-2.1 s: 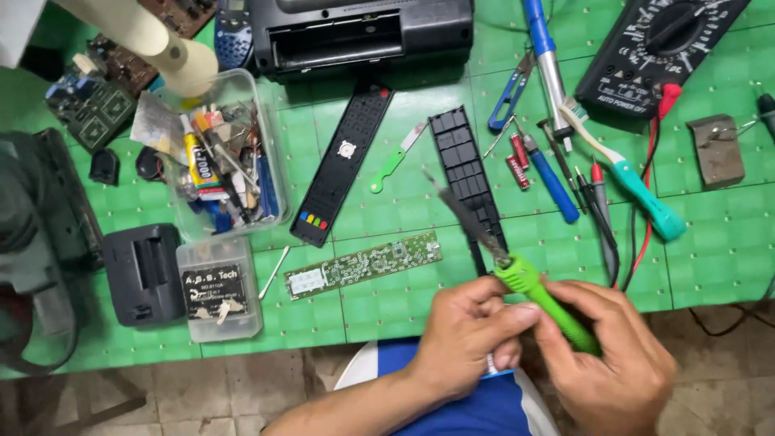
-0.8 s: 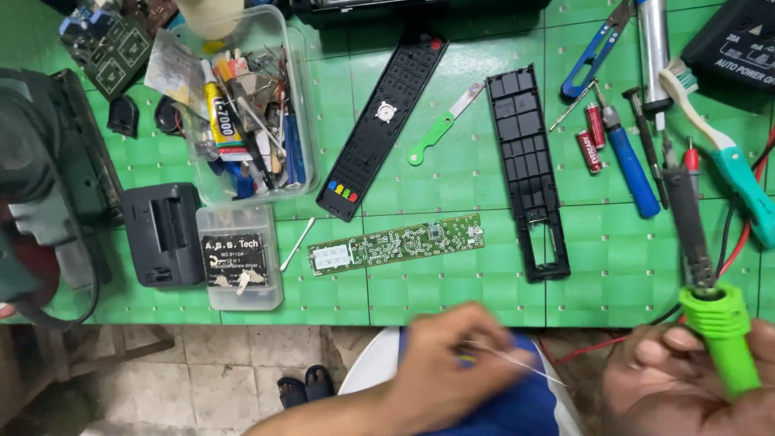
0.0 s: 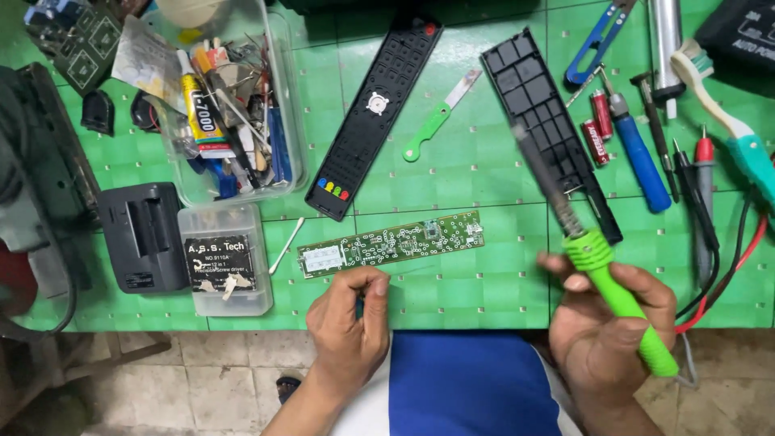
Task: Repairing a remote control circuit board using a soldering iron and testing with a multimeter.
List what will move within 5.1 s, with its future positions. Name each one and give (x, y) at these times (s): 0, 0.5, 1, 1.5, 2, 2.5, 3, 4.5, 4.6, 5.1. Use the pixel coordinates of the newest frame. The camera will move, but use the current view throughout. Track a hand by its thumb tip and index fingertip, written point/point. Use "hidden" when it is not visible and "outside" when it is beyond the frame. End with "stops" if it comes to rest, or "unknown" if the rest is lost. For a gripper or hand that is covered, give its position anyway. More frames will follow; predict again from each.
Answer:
green-handled soldering iron: (589, 253) (583, 273) (590, 294) (591, 294) (583, 294) (574, 296) (583, 286) (576, 302) stops
small roll of solder wire: (360, 305) (380, 292) (400, 278) (420, 264) (422, 269) hidden hidden (340, 267) stops
left hand: (377, 283)/(382, 282) (372, 285)/(373, 280) (373, 289)/(372, 285) (407, 280)/(409, 271) (417, 280)/(414, 274) (398, 270)/(399, 269) (385, 270)/(385, 276) (402, 260)/(393, 282) (400, 260)/(389, 287) (405, 258)/(396, 276)
right hand: (631, 332)/(622, 277) (606, 302)/(615, 282) (624, 315)/(625, 296) (627, 317)/(627, 298) (620, 310)/(617, 295) (607, 302)/(607, 296) (617, 290)/(614, 294) (607, 312)/(598, 303) (606, 308)/(597, 307) (599, 305)/(584, 298)

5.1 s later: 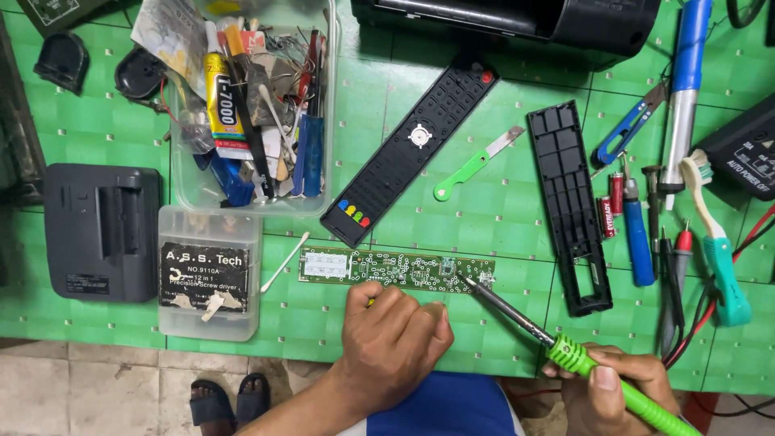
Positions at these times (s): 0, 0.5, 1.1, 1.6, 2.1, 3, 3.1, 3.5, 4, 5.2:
right hand: (595, 365)/(576, 354) (597, 365)/(593, 356) (596, 362)/(590, 353) (591, 364)/(583, 354) (589, 365)/(580, 352) (590, 365)/(588, 355) stops

